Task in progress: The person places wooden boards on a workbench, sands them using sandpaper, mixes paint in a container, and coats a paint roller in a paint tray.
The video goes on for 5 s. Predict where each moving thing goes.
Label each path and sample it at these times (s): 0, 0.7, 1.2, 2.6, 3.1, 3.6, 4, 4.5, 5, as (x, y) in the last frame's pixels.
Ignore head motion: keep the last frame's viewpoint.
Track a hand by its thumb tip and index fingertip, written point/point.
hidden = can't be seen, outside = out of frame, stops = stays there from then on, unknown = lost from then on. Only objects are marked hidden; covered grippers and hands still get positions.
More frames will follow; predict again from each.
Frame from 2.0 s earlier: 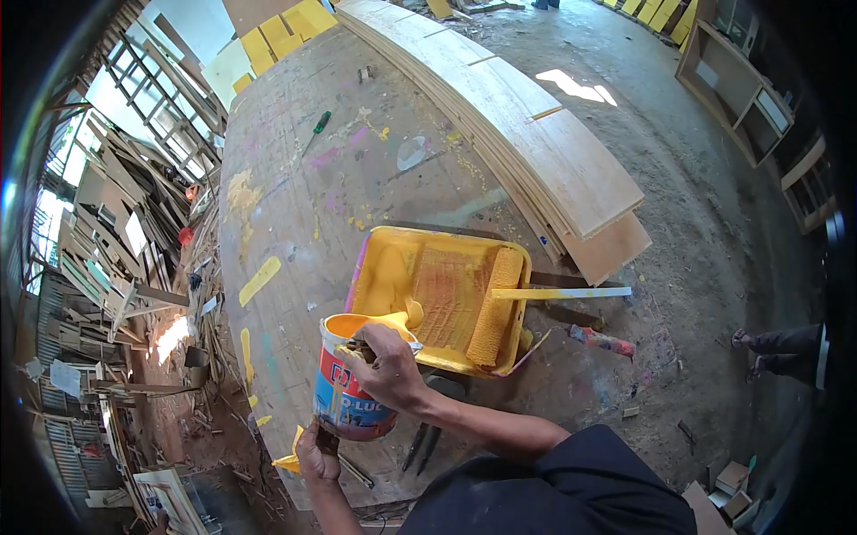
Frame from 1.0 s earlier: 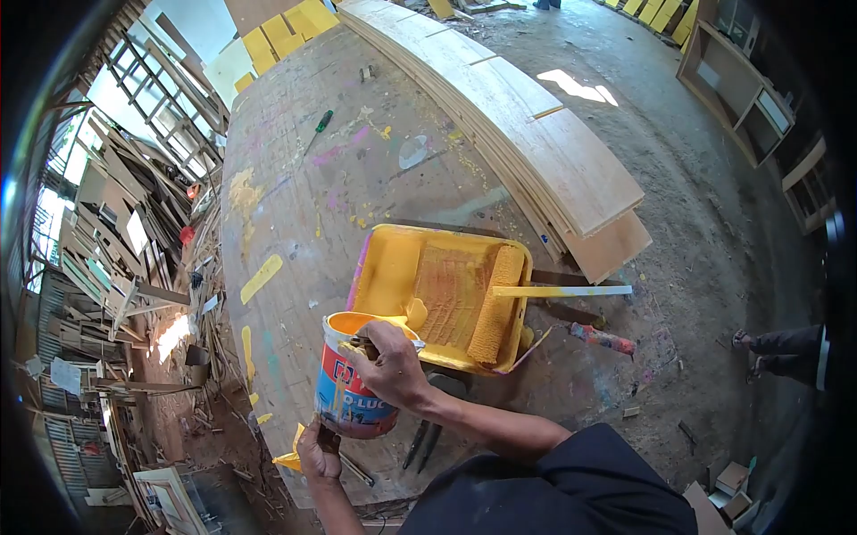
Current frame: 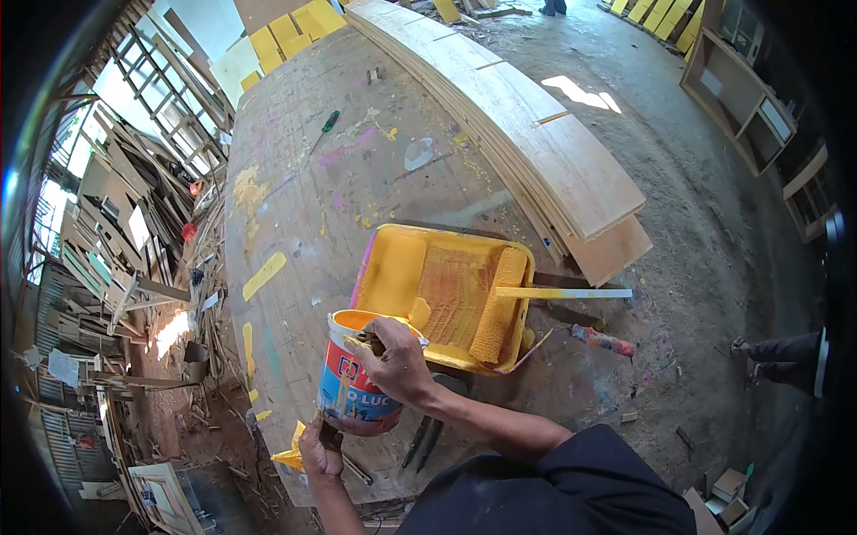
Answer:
blue and red paint bucket: (360, 377) (360, 378) (361, 378) (343, 423) stops
flat wooden stir stick: (564, 292) (564, 292) (564, 292) (564, 292) (558, 293) (522, 264) (368, 399) (354, 469) (354, 469)
left hand: (316, 415)/(323, 409) (310, 413)/(315, 411) (317, 417)/(322, 414) (300, 466)/(308, 447) (319, 464)/(320, 449) stops
right hand: (353, 346)/(372, 343) (356, 340)/(373, 336) (350, 350)/(368, 345) (418, 425)/(405, 413) (583, 311)/(583, 286) (555, 307)/(551, 294) (362, 424)/(351, 413) outside (585, 370)/(591, 341)

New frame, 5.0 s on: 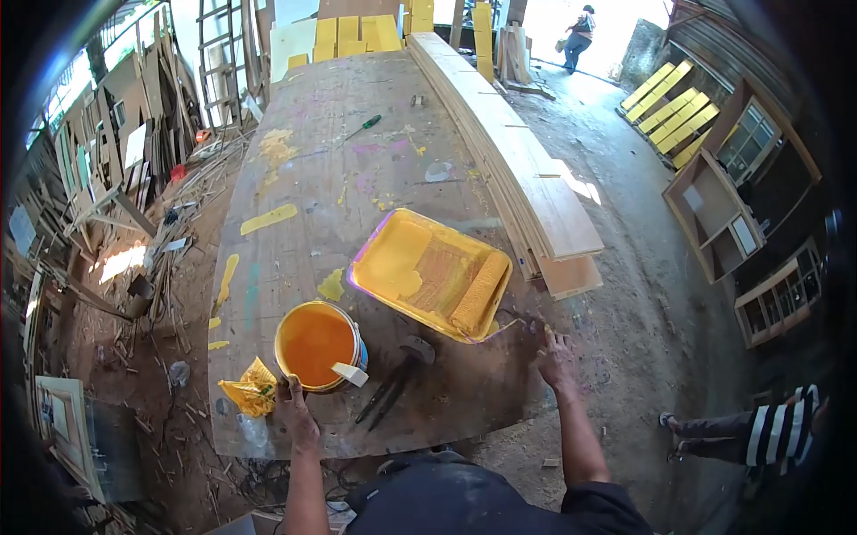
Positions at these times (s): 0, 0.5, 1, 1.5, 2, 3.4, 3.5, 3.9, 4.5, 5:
yellow paint roller: (479, 296) (479, 297) (484, 279) (561, 291) (615, 262) (491, 137) (481, 137) (440, 171) (406, 219) (409, 216)
yellow-coated paint tray: (430, 274) (430, 274) (430, 274) (436, 275) (431, 270) (399, 228) (401, 226) (414, 214) stops
left hand: (293, 379)/(293, 370) (320, 413)/(286, 403) (461, 382)/(432, 376) (471, 338)/(474, 338) (469, 324)/(470, 323) (449, 227)/(442, 231) (445, 220)/(437, 228) (522, 186)/(519, 191) (528, 181)/(530, 186) (528, 178)/(526, 183)
right hand: (540, 355)/(548, 331) (546, 341)/(556, 333) (558, 345)/(565, 341) (626, 358)/(629, 353) (672, 306)/(673, 300) (562, 127)/(559, 122) (549, 120)/(544, 115) (491, 131)/(478, 126) (443, 175)/(431, 173) (444, 181)/(434, 181)

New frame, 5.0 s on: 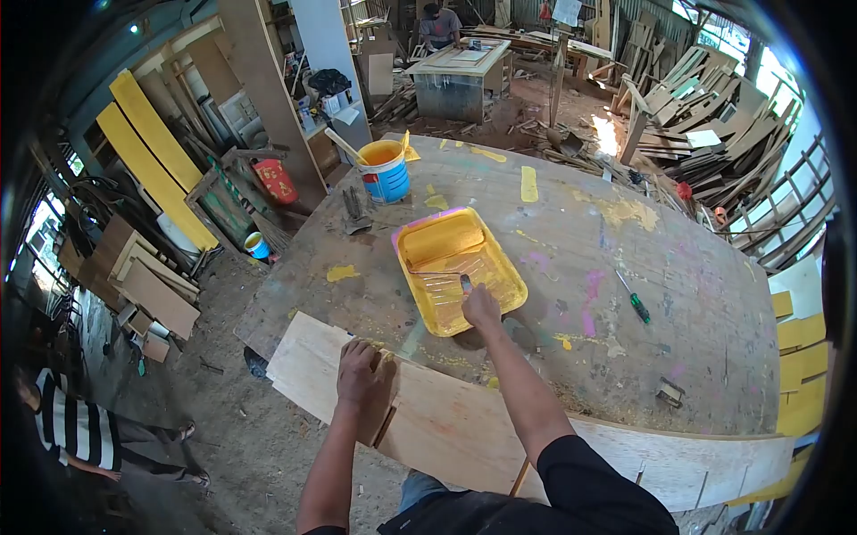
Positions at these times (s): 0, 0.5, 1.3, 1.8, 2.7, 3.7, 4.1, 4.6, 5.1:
yellow paint roller: (443, 245) (466, 280) (465, 280) (462, 277) (457, 286) (453, 275) (459, 285) (454, 282) (448, 272)
left hand: (387, 359)/(381, 347) (388, 360)/(379, 347) (387, 359)/(380, 346) (387, 358)/(380, 348) (390, 361)/(375, 346) (376, 388)/(347, 354) (318, 348)/(289, 343) (321, 347)/(297, 338) (298, 382)/(270, 385)
right hand: (468, 297)/(478, 293) (505, 339)/(518, 327) (498, 341)/(507, 330) (493, 339)/(499, 329) (499, 339)/(503, 319) (490, 326)/(494, 312) (500, 345)/(509, 330) (497, 338)/(505, 323) (488, 322)/(494, 308)

